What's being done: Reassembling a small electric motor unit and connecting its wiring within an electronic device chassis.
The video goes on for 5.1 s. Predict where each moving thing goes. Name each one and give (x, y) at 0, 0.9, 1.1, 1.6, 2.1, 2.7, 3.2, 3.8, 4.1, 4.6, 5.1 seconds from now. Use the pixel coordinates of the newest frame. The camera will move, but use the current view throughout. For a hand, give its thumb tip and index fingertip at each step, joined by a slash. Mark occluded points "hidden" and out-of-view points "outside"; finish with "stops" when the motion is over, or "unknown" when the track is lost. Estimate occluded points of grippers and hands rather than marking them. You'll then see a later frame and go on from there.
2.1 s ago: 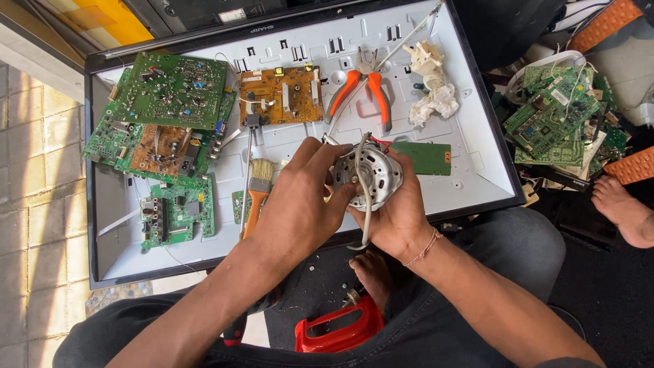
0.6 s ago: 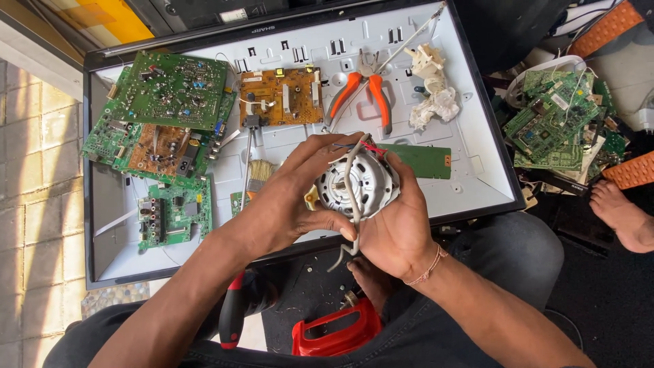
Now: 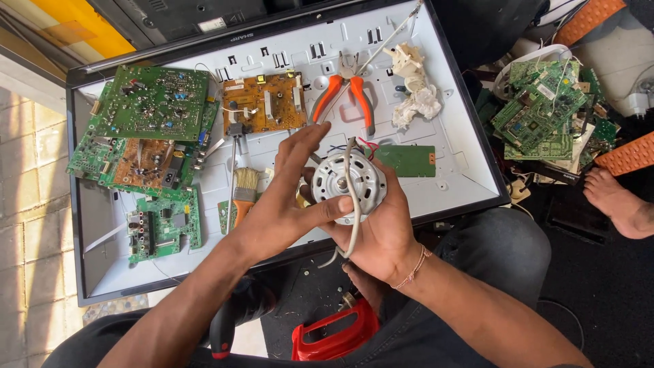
silver electric motor with wires: (348, 187) (345, 201) (341, 197) (332, 191) (327, 196) (318, 194) (316, 197) (314, 199) (310, 200) (308, 199) (301, 207)
left hand: (349, 205)/(330, 127) (352, 231)/(327, 201) (351, 228)/(325, 194) (354, 212)/(316, 185) (343, 228)/(313, 182) (325, 229)/(309, 169) (328, 218)/(302, 176) (321, 212)/(301, 176) (325, 219)/(302, 175) (322, 214)/(303, 174) (308, 211)/(297, 166)
right hand: (373, 163)/(337, 158) (361, 172)/(339, 181) (387, 154)/(339, 174) (376, 177)/(345, 173) (366, 184)/(340, 183) (347, 194)/(325, 158) (338, 200)/(318, 163) (341, 182)/(319, 161) (332, 191)/(309, 160) (334, 203)/(316, 163) (296, 243)/(314, 172)

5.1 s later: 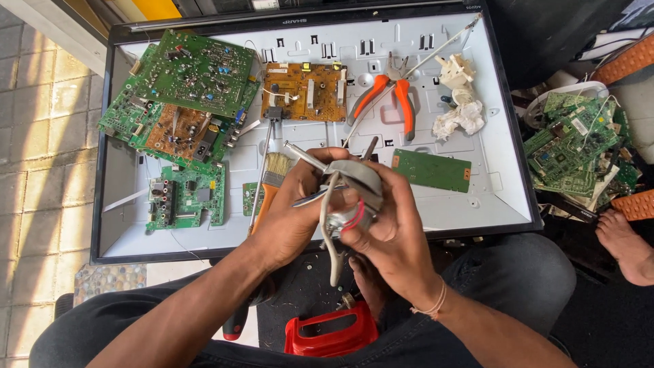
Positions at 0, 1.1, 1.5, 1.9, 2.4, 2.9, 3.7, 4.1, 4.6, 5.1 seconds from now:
silver electric motor with wires: (350, 196) (339, 218) (354, 214) (356, 197) (370, 193) (372, 185) (376, 192) (375, 190) (370, 193) (362, 203)
left hand: (361, 202)/(347, 155) (334, 149)/(338, 180) (369, 200)/(329, 192) (370, 248)/(385, 225) (400, 264)/(417, 242) (370, 219)/(340, 133) (350, 227)/(379, 159) (350, 229)/(364, 152) (373, 240)/(362, 155) (376, 244)/(366, 166)
right hand: (344, 232)/(367, 163) (326, 258)/(343, 169) (332, 251)/(357, 170) (352, 229)/(368, 168) (343, 231)/(388, 164) (358, 223)/(391, 151) (416, 197)/(394, 146) (403, 206)/(394, 148) (383, 218)/(387, 152) (386, 219)/(378, 174)

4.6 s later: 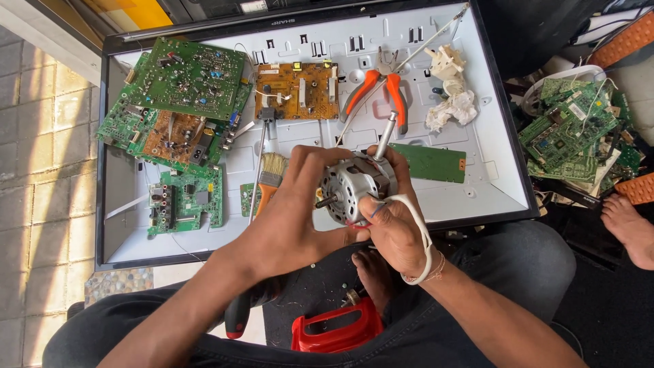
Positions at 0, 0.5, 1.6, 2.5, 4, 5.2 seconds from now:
silver electric motor with wires: (357, 188) (349, 199) (358, 201) (368, 216) (343, 219) (317, 194)
left hand: (361, 235)/(347, 151) (361, 238)/(352, 162) (378, 233)/(345, 170) (383, 242)/(352, 188) (327, 262)/(336, 189) (294, 179)/(318, 183)
right hand: (369, 212)/(372, 147) (371, 213)/(364, 170) (397, 175)/(357, 165) (414, 160)/(359, 194) (371, 249)/(369, 219) (432, 164)/(424, 136)

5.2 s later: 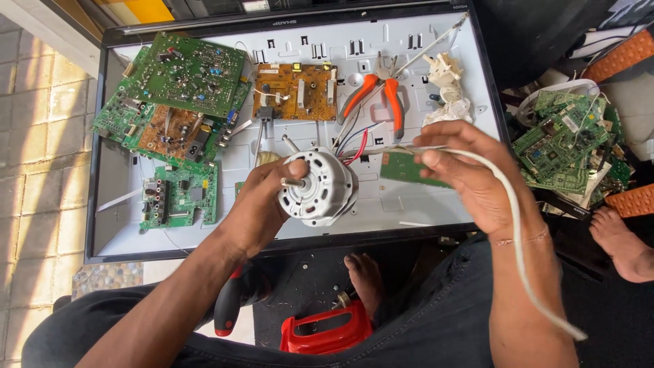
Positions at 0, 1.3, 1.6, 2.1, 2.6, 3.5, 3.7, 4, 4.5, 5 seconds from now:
silver electric motor with wires: (317, 186) (359, 180) (374, 171) (363, 177) (360, 198) (398, 165) (398, 170) (396, 168) (386, 168) (377, 171)
cream plastic gear housing: hidden hidden (315, 198) (315, 198) (315, 198) (315, 198) (315, 198) (313, 201) (282, 127) (288, 136)
left hand: (296, 170)/(318, 176) (347, 184)/(346, 178) (286, 157)/(271, 136) (335, 200)/(323, 136) (332, 228)/(348, 163) (323, 214)/(318, 164) (324, 210)/(320, 182) (315, 196)/(312, 192) (279, 125)/(274, 119) (285, 124)/(285, 125)
right hand: (432, 161)/(425, 134) (379, 189)/(368, 152) (380, 189)/(388, 133) (358, 202)/(370, 145) (352, 238)/(363, 164) (394, 167)/(419, 132) (391, 169)/(416, 134) (388, 166)/(411, 135) (364, 181)/(395, 135) (356, 184)/(388, 139)

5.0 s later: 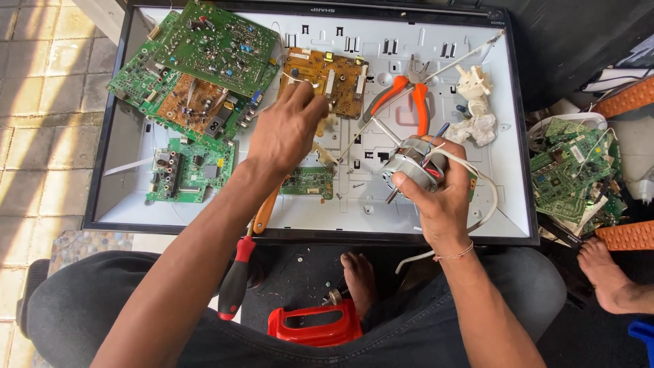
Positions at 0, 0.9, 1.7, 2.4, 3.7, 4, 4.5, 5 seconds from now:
silver electric motor with wires: (414, 169) (417, 167) (419, 168) (440, 167) (416, 175) (412, 178) (412, 177) (401, 177)
cream plastic gear housing: (326, 123) (322, 120) (328, 122) (300, 86) (250, 133) (252, 129) (258, 131) (258, 131)
orange-handled paintbrush: (266, 210) (266, 210) (266, 210) (266, 210) (283, 154) (287, 144) (271, 149) (271, 149)
left hand: (320, 112)/(320, 112) (332, 154)/(318, 148) (323, 136)/(325, 134) (302, 86)/(287, 88) (269, 173)/(263, 166) (256, 159)/(262, 150) (262, 180)/(268, 181) (319, 185)/(318, 183)
right hand: (393, 178)/(428, 140) (398, 174)/(429, 145) (403, 172)/(436, 145) (447, 173)/(466, 137) (414, 175)/(437, 147) (411, 178)/(434, 148) (404, 181)/(429, 145) (382, 198)/(412, 150)

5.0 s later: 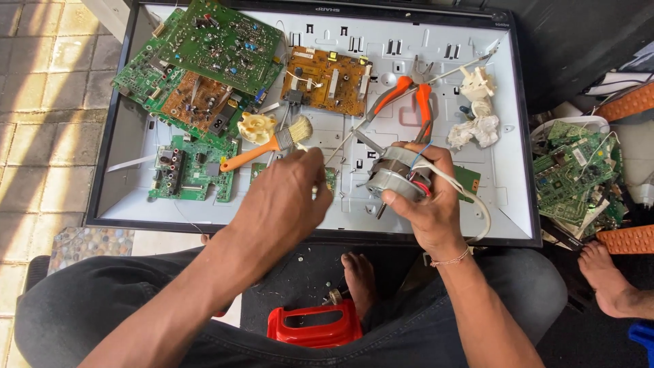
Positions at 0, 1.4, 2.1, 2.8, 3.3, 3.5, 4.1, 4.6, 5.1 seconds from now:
silver electric motor with wires: (400, 177) (390, 186) (388, 189) (387, 188) (385, 189) (387, 187) (391, 184) (395, 181) (397, 178)
orange-handled paintbrush: (272, 144) (272, 144) (272, 144) (272, 144) (272, 144) (272, 144) (272, 144) (258, 159) (259, 156)
left hand: (317, 185)/(316, 183) (359, 197)/(360, 199) (369, 193)/(370, 169) (368, 185)/(370, 171) (351, 163)/(348, 152) (280, 144)/(278, 139) (297, 150)/(304, 153) (327, 128)/(333, 131) (339, 109)/(346, 110)
right hand: (380, 198)/(411, 149) (368, 213)/(392, 160) (372, 214)/(393, 163) (376, 213)/(397, 169) (374, 210)/(390, 159) (381, 202)/(394, 154) (388, 196)/(400, 151) (385, 199)/(404, 153) (380, 201)/(399, 151)

